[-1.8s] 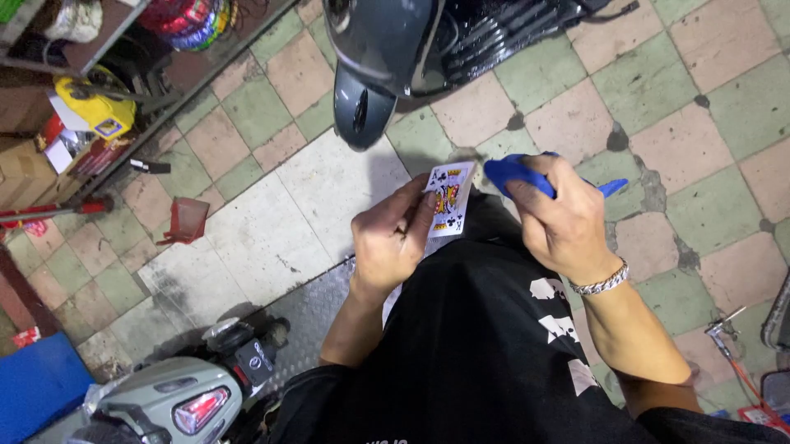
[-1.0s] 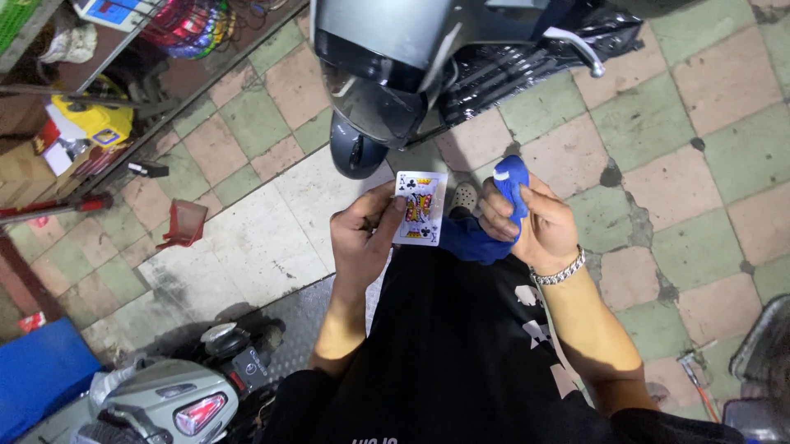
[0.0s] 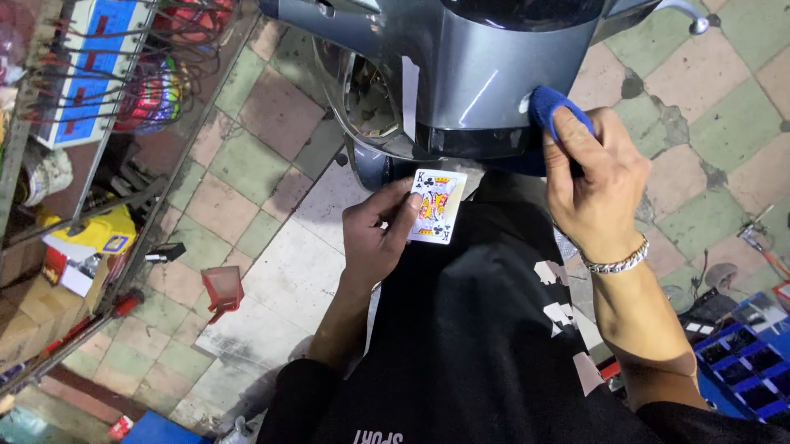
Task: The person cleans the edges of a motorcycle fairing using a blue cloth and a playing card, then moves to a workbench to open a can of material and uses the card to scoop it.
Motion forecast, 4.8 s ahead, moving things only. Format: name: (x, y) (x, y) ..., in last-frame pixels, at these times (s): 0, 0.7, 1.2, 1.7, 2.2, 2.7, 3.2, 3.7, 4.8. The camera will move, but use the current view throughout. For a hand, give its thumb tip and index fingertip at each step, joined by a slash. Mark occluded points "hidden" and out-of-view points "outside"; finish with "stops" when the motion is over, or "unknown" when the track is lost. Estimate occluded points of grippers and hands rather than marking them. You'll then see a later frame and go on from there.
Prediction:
king of clubs playing card: (436, 206) (441, 194) (435, 189) (443, 187) stops
blue cloth: (555, 117) (567, 124) (559, 131) (561, 137) (553, 139) (563, 140) (562, 139) (549, 139) (554, 137)
left hand: (417, 202)/(416, 184) (424, 185)/(426, 170) (420, 180)/(420, 164) (427, 173)/(426, 176) (430, 171)/(419, 192) (434, 174)/(432, 182) (429, 172)/(429, 173) (428, 171)/(428, 174) (432, 171)/(425, 178)
right hand: (550, 129)/(551, 109) (563, 146)/(562, 123) (560, 156)/(550, 128) (570, 158)/(550, 134) (561, 152)/(541, 134) (568, 150)/(547, 136) (559, 153)/(539, 139) (533, 152)/(545, 128) (548, 147)/(540, 129)

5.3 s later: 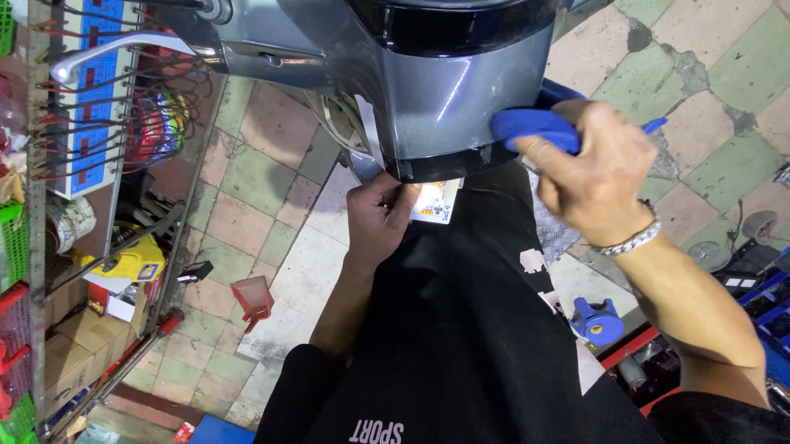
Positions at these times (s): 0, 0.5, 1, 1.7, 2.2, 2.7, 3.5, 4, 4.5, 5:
king of clubs playing card: (434, 199) (437, 197) (427, 193) (418, 187) (410, 188) (410, 192) (424, 196) (428, 196) stops
blue cloth: (537, 128) (541, 118) (469, 138) (468, 141) (474, 132) (563, 138) (528, 141) (542, 147) (541, 141) (527, 139)
left hand: (414, 185)/(416, 185) (416, 183)/(401, 203) (411, 184)/(411, 161) (405, 181)/(404, 157) (395, 182)/(395, 155) (393, 178)/(391, 161) (403, 180)/(398, 192) (403, 180)/(389, 201) stops
right hand: (533, 143)/(518, 121) (560, 131)/(523, 118) (464, 151)/(481, 111) (450, 156)/(495, 127) (463, 139)/(486, 108) (557, 159)/(565, 131) (533, 166)/(519, 135) (545, 166)/(532, 139) (543, 165)/(529, 138) (540, 156)/(514, 135)

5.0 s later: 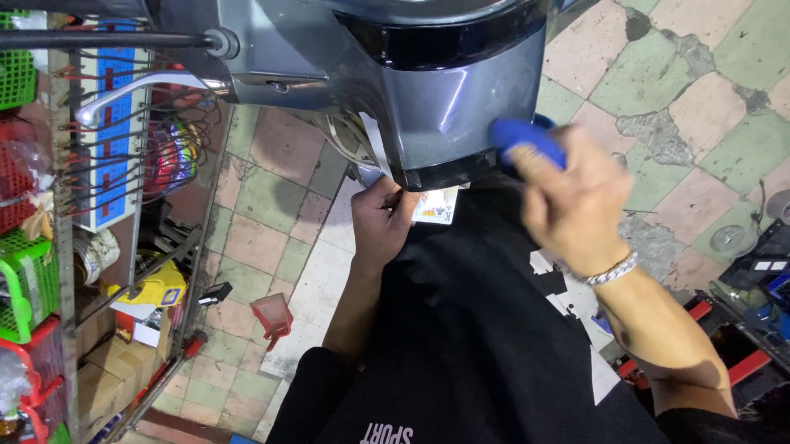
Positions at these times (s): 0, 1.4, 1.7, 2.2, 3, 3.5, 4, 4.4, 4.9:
king of clubs playing card: (436, 203) (423, 200) (415, 201) (412, 198) (388, 225) (391, 223) (387, 222) (389, 218) (391, 215)
blue cloth: (527, 139) (448, 154) (469, 147) (468, 144) (444, 205) (499, 186) (476, 139) (483, 139) (474, 137)
left hand: (413, 188)/(395, 211) (405, 193)/(406, 171) (400, 201)/(397, 177) (395, 200)/(393, 176) (375, 222)/(368, 208) (373, 224)/(369, 202) stops
right hand: (541, 156)/(514, 136) (446, 163)/(437, 139) (479, 147)/(451, 136) (479, 144)/(447, 133) (456, 221)/(437, 205) (509, 195)/(504, 175) (488, 161)/(465, 126) (486, 143)/(472, 121) (472, 144)/(461, 123)

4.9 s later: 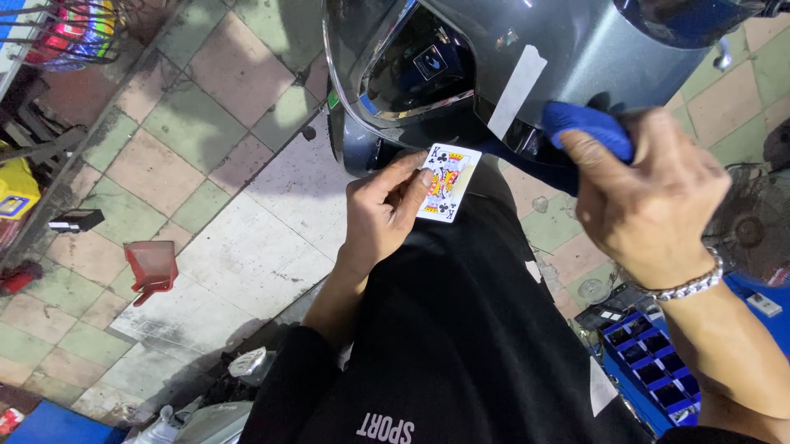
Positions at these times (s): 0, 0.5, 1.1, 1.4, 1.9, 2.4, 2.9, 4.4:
king of clubs playing card: (447, 183) (454, 182) (458, 183) (454, 182) (449, 197) (435, 194) (360, 173) (466, 181)
blue cloth: (585, 130) (561, 153) (570, 160) (559, 161) (549, 163) (534, 168) (551, 190) (490, 218)
left hand: (429, 181)/(427, 157) (437, 180)/(435, 156) (443, 181)/(440, 156) (441, 179)/(437, 155) (431, 191)/(430, 168) (420, 185)/(423, 169) (349, 157)/(355, 137) (462, 158)/(471, 147)
right hand: (577, 136)/(580, 110) (569, 160)/(554, 139) (566, 168)/(564, 144) (562, 177)/(557, 157) (553, 185)/(543, 156) (527, 193)/(525, 160) (539, 204)/(556, 179) (512, 224)/(504, 215)

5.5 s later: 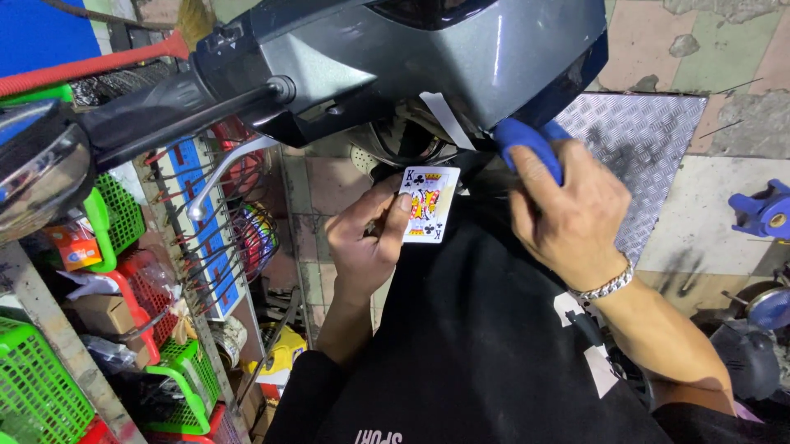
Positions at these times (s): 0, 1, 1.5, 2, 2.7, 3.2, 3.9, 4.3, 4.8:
blue cloth: (528, 144) (528, 153) (520, 153) (522, 148) (537, 150) (532, 159) (510, 152) (531, 117) (593, 104)
right hand: (511, 182)/(520, 143) (521, 178)/(513, 155) (509, 176)/(497, 151) (509, 170)/(505, 140) (530, 180)/(519, 149) (520, 184)/(512, 154) (496, 177)/(497, 145) (524, 142)/(523, 109) (601, 125)/(589, 87)

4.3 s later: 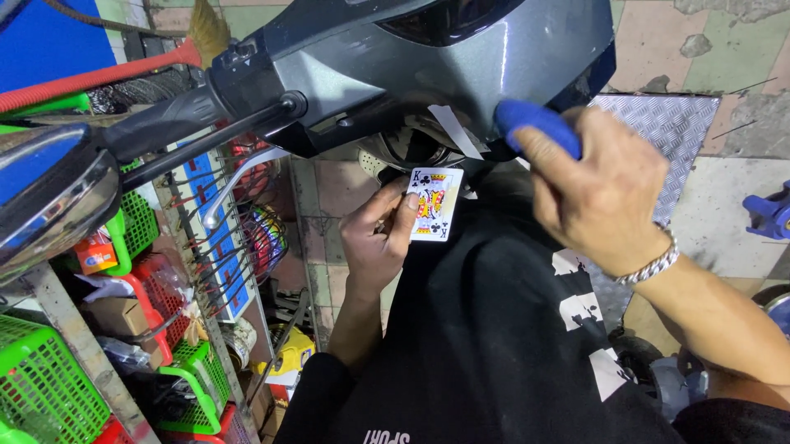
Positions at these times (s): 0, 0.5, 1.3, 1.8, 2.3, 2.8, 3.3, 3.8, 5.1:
king of clubs playing card: (432, 205) (431, 202) (454, 212) (458, 211) (462, 213) (464, 215) (466, 214) (471, 216) (436, 216)
blue cloth: (538, 127) (601, 113) (596, 101) (598, 99) (592, 102) (577, 110) (589, 111) (571, 120) (603, 58)
left hand: (413, 200)/(410, 180) (410, 199)/(405, 177) (432, 205)/(421, 180) (439, 207)/(428, 184) (444, 208)/(435, 182) (444, 210)/(437, 185) (448, 210)/(440, 185) (452, 211)/(444, 184) (412, 212)/(403, 189)
right hand: (531, 152)/(530, 119) (610, 134)/(597, 96) (604, 123)/(589, 93) (610, 120)/(587, 85) (599, 124)/(580, 87) (588, 133)/(566, 99) (594, 133)/(569, 95) (576, 150)/(555, 122) (583, 131)/(600, 77)

